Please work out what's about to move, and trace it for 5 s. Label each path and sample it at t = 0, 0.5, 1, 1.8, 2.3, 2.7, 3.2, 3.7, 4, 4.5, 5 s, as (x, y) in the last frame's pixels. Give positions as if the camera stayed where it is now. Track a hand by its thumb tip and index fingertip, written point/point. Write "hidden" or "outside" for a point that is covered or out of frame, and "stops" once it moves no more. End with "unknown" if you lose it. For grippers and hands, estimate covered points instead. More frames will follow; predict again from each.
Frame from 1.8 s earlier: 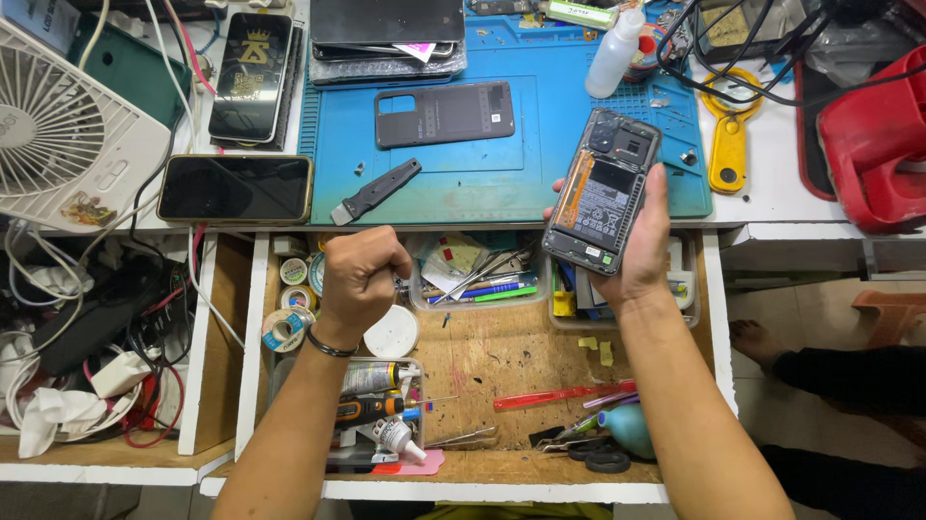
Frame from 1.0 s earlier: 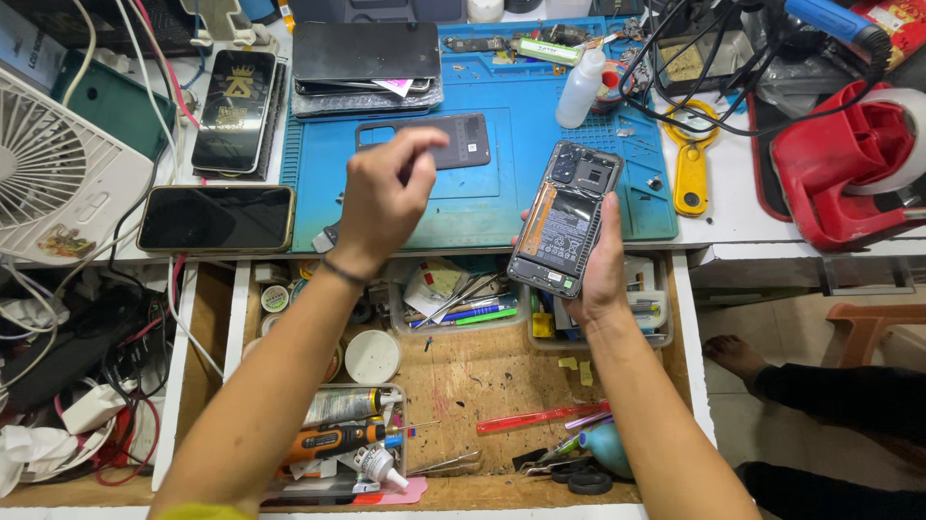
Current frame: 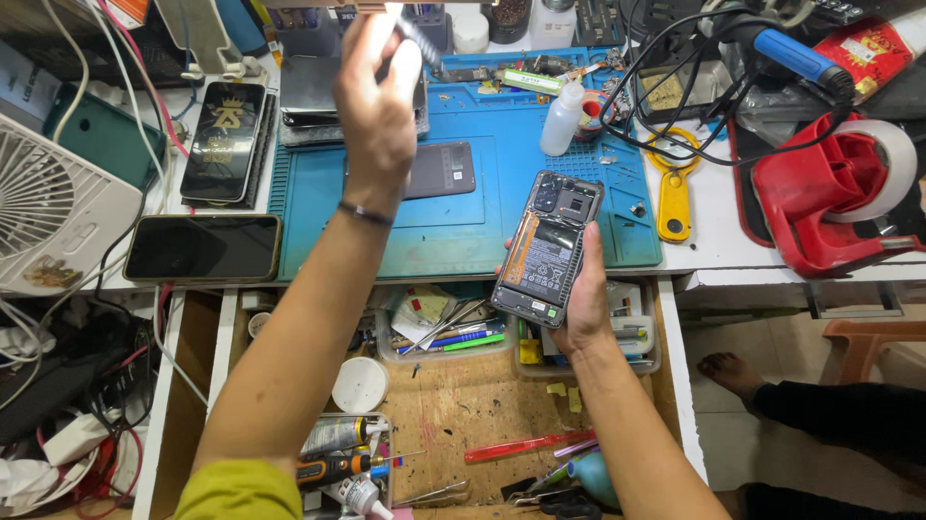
opened smartphone with exposed battery: (548, 248) (473, 279) (473, 284) (468, 279) (473, 282) stops
black precision screwdriver: (414, 39) (312, 230) (355, 251) (347, 247) (358, 244) (432, 226) (448, 226) (454, 220) (461, 221) stops
left hand: (407, 44)/(394, 1) (316, 231)/(286, 194) (359, 248)/(334, 213) (358, 250)/(310, 217) (370, 246)/(324, 221) (452, 233)/(427, 193) (460, 235)/(455, 200) (463, 236)/(463, 204) (466, 236)/(471, 214) (489, 233)/(476, 196) (493, 234)/(474, 197)
right hand: (593, 224)/(531, 217) (497, 258)/(466, 255) (485, 283)/(506, 218) (476, 290)/(460, 297) (481, 287)/(467, 297) (480, 289)/(462, 295) (481, 288)/(466, 297) (481, 285)/(453, 270) (479, 290)/(451, 280) (483, 288)/(457, 272) (486, 287)/(476, 260)

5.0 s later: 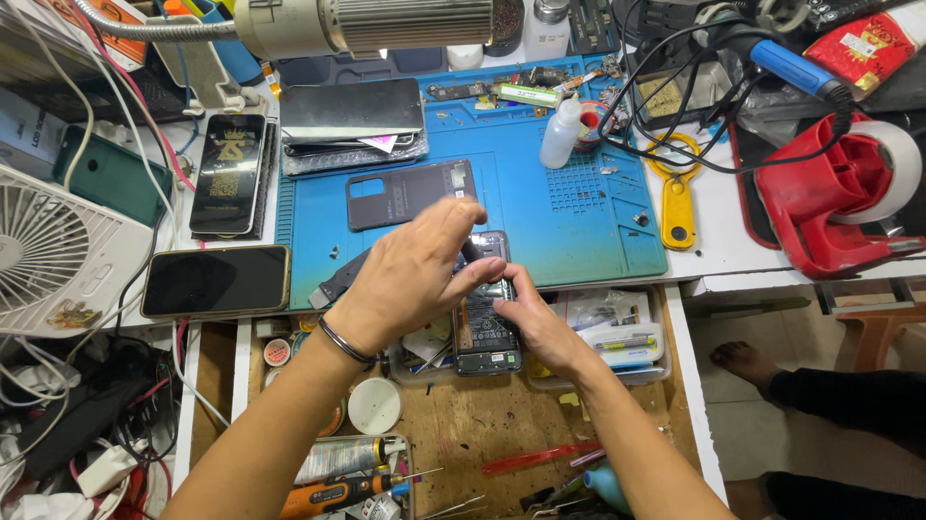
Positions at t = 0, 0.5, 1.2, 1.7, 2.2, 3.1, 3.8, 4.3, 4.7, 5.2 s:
black precision screwdriver: (472, 253) (476, 252) (476, 254) (444, 252) (429, 242) (442, 228) (407, 220) (429, 249) stops
left hand: (499, 262)/(479, 224) (500, 260)/(484, 227) (478, 271)/(490, 227) (452, 260)/(445, 224) (440, 238)/(429, 193) (447, 240)/(453, 241) (411, 211)/(409, 191) (433, 237)/(428, 219) (453, 249)/(443, 229) (461, 248)/(445, 232)
right hand: (495, 306)/(484, 279) (495, 292)/(484, 249) (503, 289)/(480, 253) (503, 284)/(471, 272) (499, 279)/(489, 295) (497, 285)/(471, 292) (488, 293)/(470, 270) stops

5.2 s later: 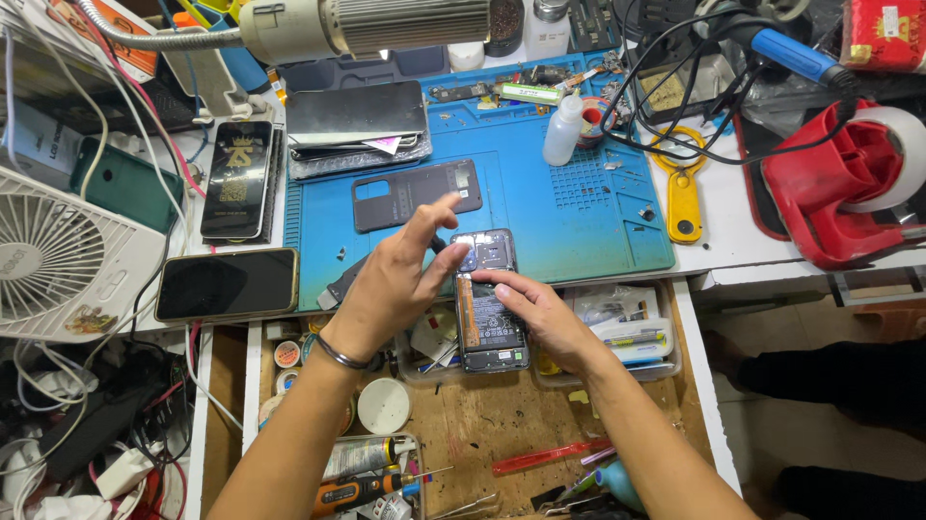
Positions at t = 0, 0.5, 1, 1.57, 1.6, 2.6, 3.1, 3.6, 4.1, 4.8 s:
black precision screwdriver: (441, 247) (443, 246) (443, 245) (446, 247) (446, 247) (456, 238) (497, 244) (505, 239) stops
left hand: (468, 245)/(452, 230) (467, 246)/(444, 228) (468, 246)/(447, 216) (460, 261)/(460, 222) (459, 263)/(461, 224) (469, 237)/(463, 201) (504, 251)/(520, 215) (527, 257)/(509, 222) (532, 253)/(518, 214) (522, 248)/(524, 204)
right hand: (496, 289)/(474, 274) (502, 290)/(487, 308) (498, 291)/(477, 274) (500, 288)/(481, 280) (500, 288)/(481, 280) (498, 290)/(499, 308) (492, 299)/(492, 307) (493, 299)/(493, 304) (489, 294)/(487, 301) (495, 296)/(496, 302)

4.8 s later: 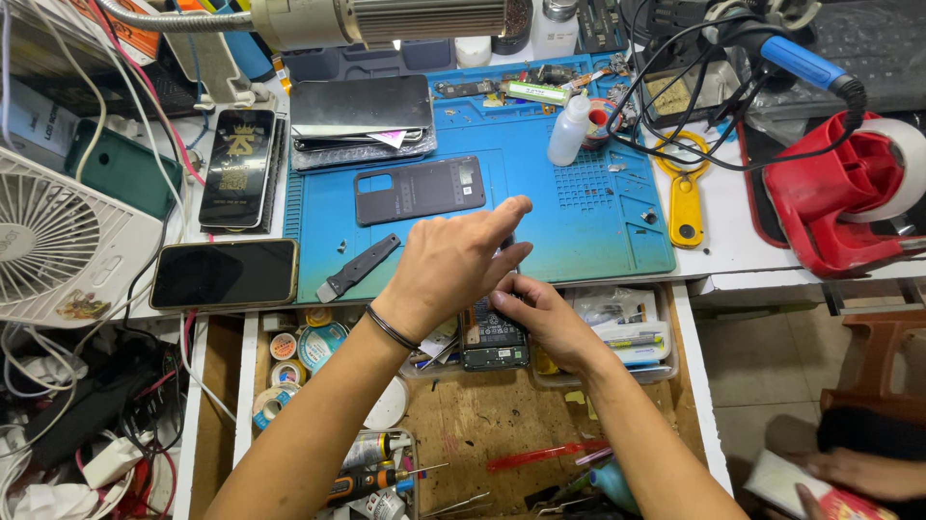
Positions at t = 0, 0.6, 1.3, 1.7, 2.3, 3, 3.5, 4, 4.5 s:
black precision screwdriver: (508, 243) (503, 241) (444, 263) (459, 271) (454, 274) (447, 262) (436, 259) stops
left hand: (524, 248)/(527, 204) (510, 253)/(530, 198) (452, 263)/(450, 222) (471, 276)/(471, 237) (466, 275)/(466, 240) (452, 262)/(448, 218) (441, 253)/(435, 203) (450, 259)/(442, 208) (448, 261)/(441, 208)

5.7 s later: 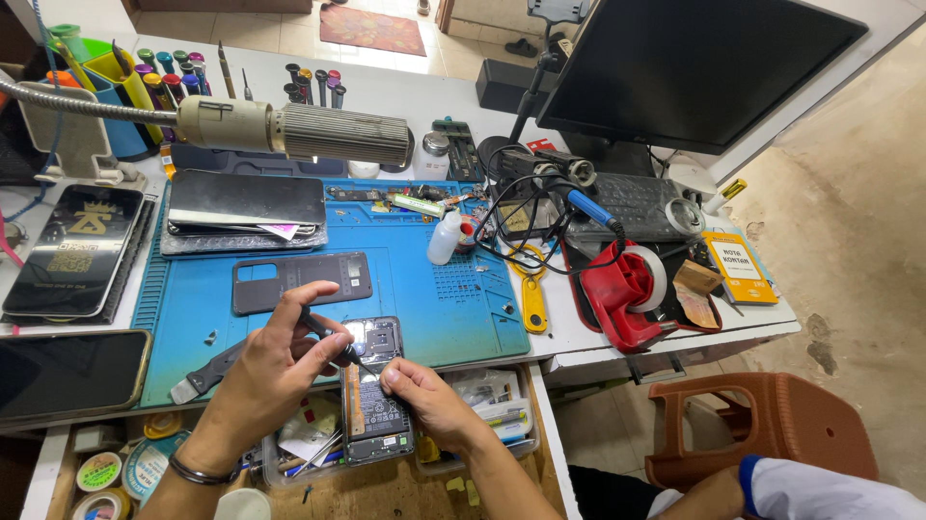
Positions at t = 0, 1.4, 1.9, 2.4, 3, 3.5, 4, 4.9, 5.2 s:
black precision screwdriver: (339, 344) (336, 347) (301, 320) (338, 349) (375, 372) (376, 380) stops
left hand: (344, 341)/(338, 293) (344, 341)/(338, 293) (321, 331)/(311, 277) (375, 362)/(372, 330) (384, 395)/(374, 376) (380, 394)/(376, 393) (377, 395)/(364, 403) (369, 394)/(368, 388) (369, 394)/(375, 379)

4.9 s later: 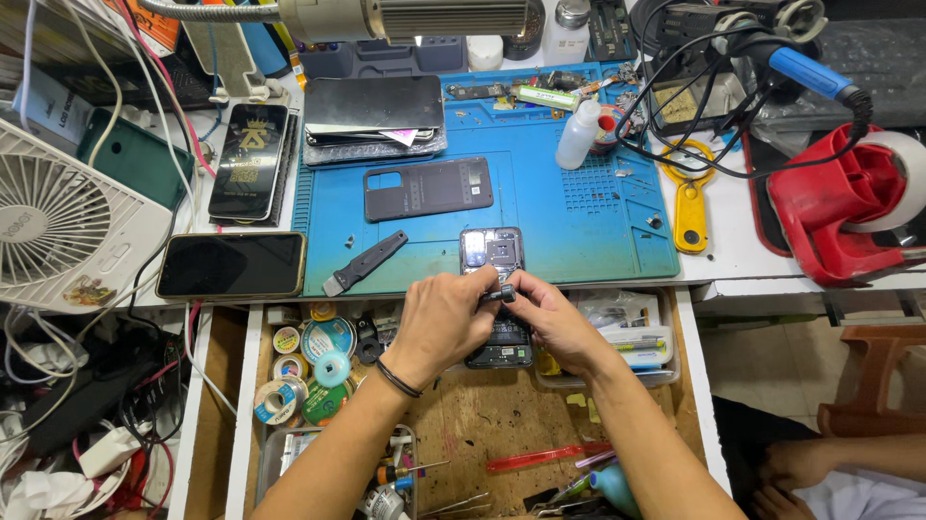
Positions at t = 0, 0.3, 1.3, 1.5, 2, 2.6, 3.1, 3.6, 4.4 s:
black precision screwdriver: (496, 295) (501, 294) (412, 180) (419, 176) (418, 163) (390, 239) (387, 252) (446, 222) (479, 202)
left hand: (487, 306)/(486, 300) (487, 305)/(493, 291) (425, 183)/(409, 207) (431, 177)/(412, 209) (441, 163)/(413, 188) (396, 232)/(381, 199) (403, 261)/(391, 230) (457, 233)/(450, 195) (491, 212)/(489, 184)
right hand: (500, 291)/(503, 302) (506, 290)/(505, 303) (513, 281)/(495, 302) (514, 281)/(495, 301) (515, 282)/(495, 302) (502, 291)/(479, 291) (503, 285)/(482, 285) (502, 290)/(492, 259) (504, 288)/(496, 258)

